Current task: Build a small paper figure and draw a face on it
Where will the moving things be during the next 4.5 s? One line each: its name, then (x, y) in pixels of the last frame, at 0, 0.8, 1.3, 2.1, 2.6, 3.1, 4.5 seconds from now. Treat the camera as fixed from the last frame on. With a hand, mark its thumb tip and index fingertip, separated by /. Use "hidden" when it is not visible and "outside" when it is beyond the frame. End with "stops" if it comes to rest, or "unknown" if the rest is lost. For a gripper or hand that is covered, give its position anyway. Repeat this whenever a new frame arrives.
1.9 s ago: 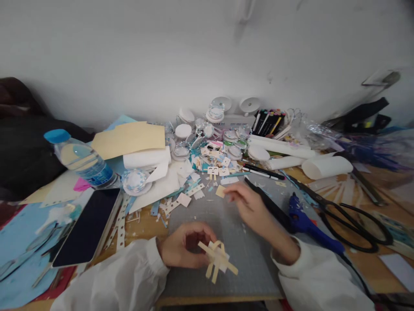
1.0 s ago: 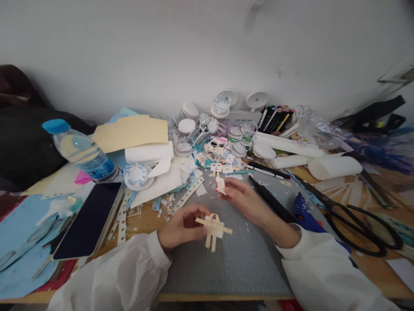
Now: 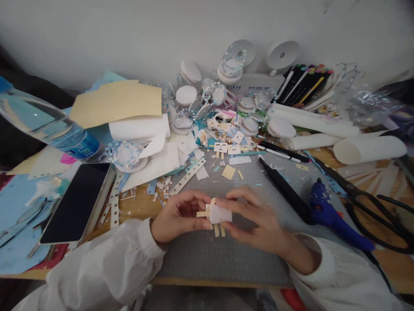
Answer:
cream paper-strip figure: (212, 215) (214, 209) (214, 207) (213, 207) (214, 211) (213, 202) (213, 202)
small pinkish-white paper shirt piece: (221, 214) (214, 207) (214, 204) (214, 205) (209, 205) (196, 193) (191, 210)
left hand: (213, 228)/(212, 205) (210, 212)/(208, 201) (210, 211)/(210, 203) (208, 209)/(207, 192) (210, 211)/(212, 199) (190, 190)/(206, 191) (189, 203)/(203, 202)
right hand: (225, 219)/(215, 204) (222, 211)/(222, 198) (222, 209)/(223, 208) (219, 203)/(224, 208) (220, 200)/(218, 203) (239, 194)/(237, 197) unknown

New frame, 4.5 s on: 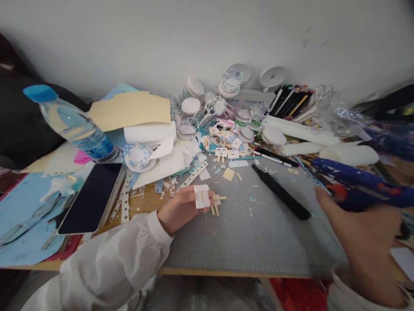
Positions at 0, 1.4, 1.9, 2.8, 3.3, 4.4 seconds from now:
small pinkish-white paper shirt piece: (202, 196) (208, 205) (208, 203) (212, 207) (210, 204) (203, 184)
blue hot glue gun: hidden (262, 203) (264, 213) (267, 207) (268, 207) (333, 187)
left hand: (199, 193)/(209, 195) (205, 204)/(214, 201) (205, 200)/(214, 202) (209, 205)/(216, 206) (208, 202)/(216, 204) (204, 188)/(207, 182)

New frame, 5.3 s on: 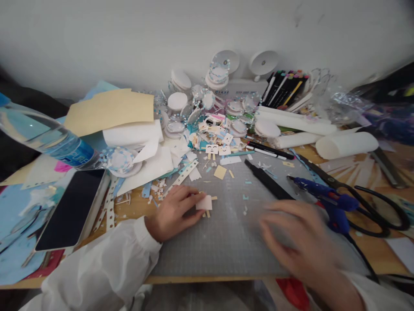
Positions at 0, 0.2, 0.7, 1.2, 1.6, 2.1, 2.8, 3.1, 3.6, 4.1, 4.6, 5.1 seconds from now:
cream paper-strip figure: (208, 208) (208, 208) (208, 208) (208, 208) (208, 208) (203, 202) (206, 205) (207, 213) (210, 225) (210, 225) (209, 234) (209, 223)
small pinkish-white paper shirt piece: (204, 203) (203, 204) (205, 207) (204, 202) (204, 202) (203, 202) (207, 205) (208, 214) (211, 225) (211, 223) (210, 233) (209, 222)
left hand: (203, 210)/(209, 196) (202, 211)/(208, 194) (204, 213)/(201, 196) (200, 205)/(200, 196) (200, 204)/(199, 198) (202, 206)/(200, 196) (205, 211)/(203, 207) (205, 218)/(211, 218) (211, 226)/(208, 234) (209, 224)/(205, 237) (211, 234)/(191, 241) (208, 224)/(211, 230)

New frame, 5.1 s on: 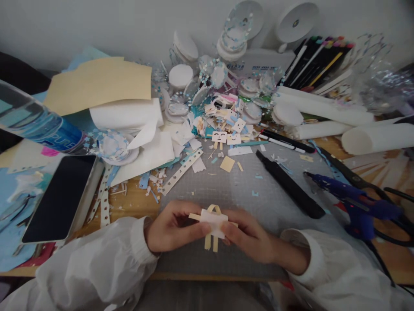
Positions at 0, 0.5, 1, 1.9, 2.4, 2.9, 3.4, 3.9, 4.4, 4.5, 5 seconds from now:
cream paper-strip figure: (213, 225) (216, 231) (219, 218) (223, 214) (214, 222) (214, 211) (217, 219) stops
small pinkish-white paper shirt piece: (213, 222) (216, 227) (218, 216) (223, 212) (214, 221) (214, 210) (217, 219) stops
left hand: (214, 228)/(216, 233) (217, 236)/(211, 250) (220, 241)/(216, 241) (213, 228)/(210, 233) (208, 218)/(204, 221) (208, 209)/(203, 209) outside outside (224, 301)/outside (225, 292)/(222, 309) (220, 214)/(210, 220)
right hand: (220, 227)/(224, 241) (218, 235)/(230, 253) (223, 219)/(227, 241) (228, 218)/(234, 240) (221, 230)/(225, 238) (264, 226)/(262, 246) (222, 283)/(248, 302) (216, 299)/(246, 306) (220, 281)/(238, 258) (221, 278)/(239, 254) (210, 213)/(224, 200)

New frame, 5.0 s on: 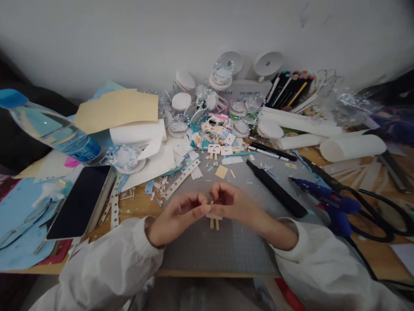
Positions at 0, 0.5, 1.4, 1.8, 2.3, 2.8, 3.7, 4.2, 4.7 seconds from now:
left hand: (211, 205)/(204, 214) (205, 204)/(200, 218) (214, 215)/(210, 214) (213, 215)/(209, 215) (212, 218)/(208, 220) (207, 210)/(207, 215) (217, 238)/(213, 228) (217, 239)/(209, 239) (211, 239)/(203, 238)
right hand: (205, 208)/(217, 200) (213, 203)/(224, 201) (212, 206)/(224, 209) (210, 209)/(228, 210) (208, 215)/(223, 211) (216, 201)/(226, 203) (218, 229)/(220, 226) (210, 235)/(219, 234) (215, 225)/(224, 229)

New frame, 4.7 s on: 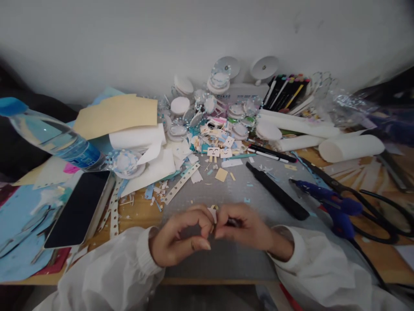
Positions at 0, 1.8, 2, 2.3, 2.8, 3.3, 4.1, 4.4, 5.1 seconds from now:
black marker: (273, 152) (273, 152) (273, 152) (273, 152) (250, 142) (249, 152) (245, 171) stops
white marker: (268, 155) (268, 155) (268, 155) (268, 155) (248, 145) hidden hidden (196, 252) (260, 196)
white marker cap: hidden hidden hidden hidden hidden hidden hidden (205, 225) (214, 270)
left hand: (212, 244)/(204, 243) (212, 215)/(212, 198) (202, 205)/(206, 194) (181, 194)/(186, 202) (193, 213)/(202, 213) (181, 196)/(191, 190) (199, 225)/(196, 224) (206, 236)/(196, 247) outside/(215, 287)

